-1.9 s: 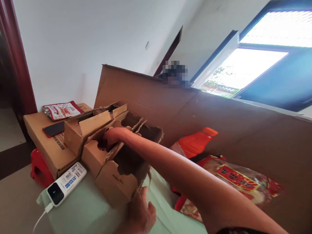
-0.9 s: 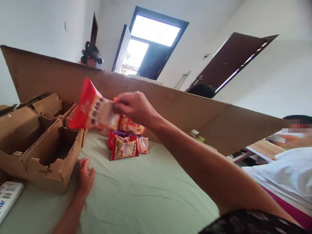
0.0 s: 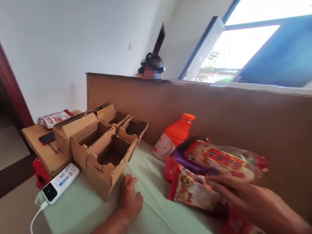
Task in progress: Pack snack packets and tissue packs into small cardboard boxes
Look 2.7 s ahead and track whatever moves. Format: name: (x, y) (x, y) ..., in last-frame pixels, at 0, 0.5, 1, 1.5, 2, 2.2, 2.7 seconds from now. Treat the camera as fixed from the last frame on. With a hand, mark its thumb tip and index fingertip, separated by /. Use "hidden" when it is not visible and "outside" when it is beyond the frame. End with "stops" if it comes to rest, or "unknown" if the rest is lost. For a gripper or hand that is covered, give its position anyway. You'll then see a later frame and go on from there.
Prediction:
white and red squirrel snack pouch: hidden hidden (80, 129) (82, 127) (78, 121) (80, 114) (101, 85)
small cardboard box with long flaps: (76, 131) (76, 131) (71, 137) (69, 133) (63, 132) (59, 128) (58, 134)
left hand: (138, 195)/(139, 180) (139, 198)/(137, 180) (139, 199)/(138, 181) (140, 198)/(138, 182) (138, 198)/(138, 182) (138, 198)/(138, 183) (141, 183)/(138, 175)
right hand: (208, 183)/(201, 183) (78, 116)/(78, 119) (85, 126)/(81, 126) (79, 123)/(80, 121) (78, 119)/(81, 116) (82, 110)/(81, 110) (135, 93)/(131, 94)

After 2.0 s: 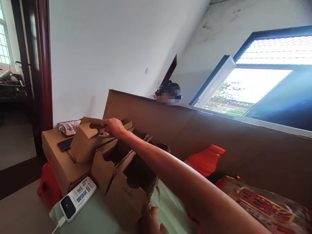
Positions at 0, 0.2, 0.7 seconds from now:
white and red squirrel snack pouch: (103, 131) (107, 124) (146, 104)
left hand: (161, 232)/(159, 212) (162, 232)/(159, 212) (164, 213)/(159, 202)
right hand: (103, 129)/(105, 127) (110, 121)/(108, 121) (180, 118)/(175, 118)

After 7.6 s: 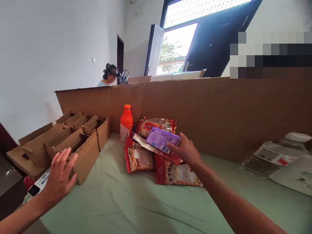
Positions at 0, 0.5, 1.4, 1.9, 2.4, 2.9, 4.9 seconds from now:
red-edged snack packet: (178, 173) (178, 173) (178, 173) (178, 173) (178, 173) (178, 173) outside
small cardboard box with notched flaps: (78, 153) (78, 156) outside (152, 221) (151, 198) (154, 198) (151, 197)
left hand: (73, 171)/(79, 155) (77, 163)/(77, 154) (95, 226)/(98, 194) (121, 230)/(115, 197) (126, 211)/(119, 188) (120, 207)/(117, 189) (106, 194)/(102, 173)
right hand: (167, 141)/(178, 133) (163, 189)/(159, 181) outside outside/(187, 229) (194, 219)/(176, 203) (193, 183)/(185, 174) outside

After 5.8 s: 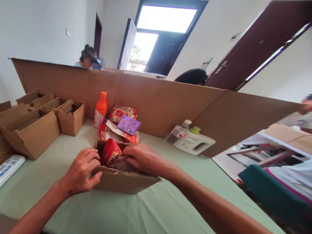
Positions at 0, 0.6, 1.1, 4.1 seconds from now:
small cardboard box with notched flaps: (122, 170) (121, 166) (122, 165) (220, 160)
left hand: (99, 170)/(100, 169) (99, 171)/(99, 159) (100, 163)/(99, 154) (96, 158)/(99, 152)
right hand: (127, 159)/(125, 163) (152, 173)/(148, 162) (145, 173)/(140, 156) (139, 178)/(135, 173)

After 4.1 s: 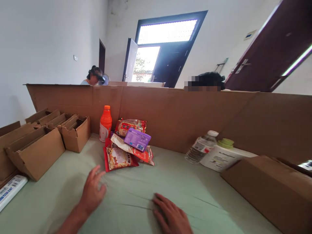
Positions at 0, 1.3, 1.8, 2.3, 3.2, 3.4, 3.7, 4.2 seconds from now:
purple tissue pack: (137, 139) (137, 139) (137, 139) (138, 138) (120, 169) (115, 170) (116, 177) (121, 177)
small cardboard box with tape: (76, 133) (79, 194) (126, 184) (127, 180) (123, 186) (122, 185) (121, 184) (125, 183)
left hand: (101, 181)/(104, 173) (46, 226)/(46, 182) (107, 202)/(94, 172) (105, 198)/(96, 174) (105, 198)/(97, 173) (105, 197)/(98, 172) (106, 198)/(99, 173) (106, 196)/(100, 173)
right hand: (158, 211)/(152, 203) (124, 210)/(113, 199) unknown

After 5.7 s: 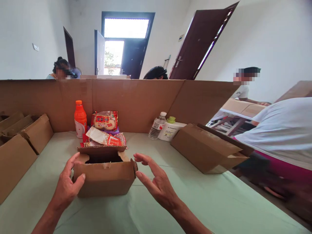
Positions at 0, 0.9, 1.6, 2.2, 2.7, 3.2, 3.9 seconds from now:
small cardboard box with tape: (104, 174) (99, 173) (100, 171) (231, 207) (230, 199) (229, 193) (229, 193)
left hand: (82, 171)/(80, 155) (83, 176)/(86, 175) (84, 169)/(89, 165) (89, 186)/(83, 167) unknown
right hand: (137, 171)/(135, 156) (135, 161)/(126, 162) (116, 189)/(104, 165) (201, 217)/(182, 184) unknown

